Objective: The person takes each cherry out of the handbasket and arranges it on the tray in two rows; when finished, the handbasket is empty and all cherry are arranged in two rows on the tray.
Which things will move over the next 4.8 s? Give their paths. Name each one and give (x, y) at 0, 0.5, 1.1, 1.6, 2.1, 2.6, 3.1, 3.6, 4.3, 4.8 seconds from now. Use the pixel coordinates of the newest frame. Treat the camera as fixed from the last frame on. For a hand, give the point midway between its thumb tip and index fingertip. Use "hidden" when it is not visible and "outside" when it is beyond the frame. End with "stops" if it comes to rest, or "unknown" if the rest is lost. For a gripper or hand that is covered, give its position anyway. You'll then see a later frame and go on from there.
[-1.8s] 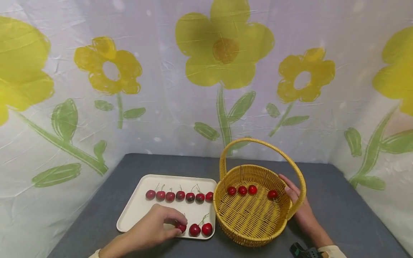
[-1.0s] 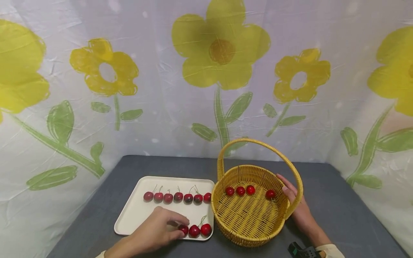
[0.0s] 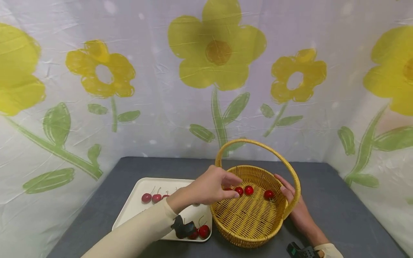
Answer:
red cherry: (239, 191) (239, 191) hidden hidden (231, 192) (177, 213) (164, 232) (170, 231) stops
left hand: (235, 189) (243, 183) (239, 186) (242, 188) (229, 195) (178, 213) (163, 231) (171, 228) (219, 196) (229, 190)

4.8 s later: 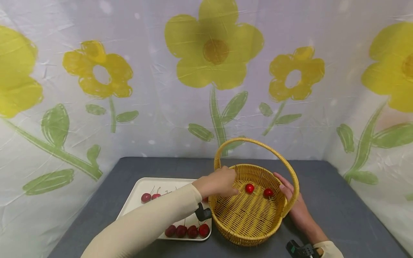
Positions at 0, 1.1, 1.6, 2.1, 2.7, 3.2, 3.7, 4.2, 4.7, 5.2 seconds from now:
red cherry: hidden (238, 197) (191, 209) (157, 224) (160, 230) stops
red cherry: (249, 188) (249, 188) (249, 188) (249, 188) (249, 188) (249, 188) (249, 188) (250, 190) (250, 191) (238, 197)
left hand: (228, 189) (235, 201) (189, 209) (157, 225) (159, 230) (187, 202) (242, 184) (253, 187) (245, 193) (237, 200)

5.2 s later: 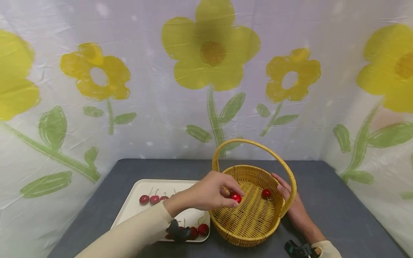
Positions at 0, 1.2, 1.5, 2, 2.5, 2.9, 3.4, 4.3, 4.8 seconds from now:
red cherry: (236, 198) (146, 230) (148, 231) hidden hidden hidden hidden (147, 230) (147, 230)
red cherry: (266, 194) (266, 194) (266, 194) (266, 194) (266, 194) (266, 194) (263, 194) (212, 196) (152, 207)
left hand: (235, 201) (147, 231) (148, 230) (186, 214) (242, 195) (262, 194) (257, 199) (213, 196) (154, 205)

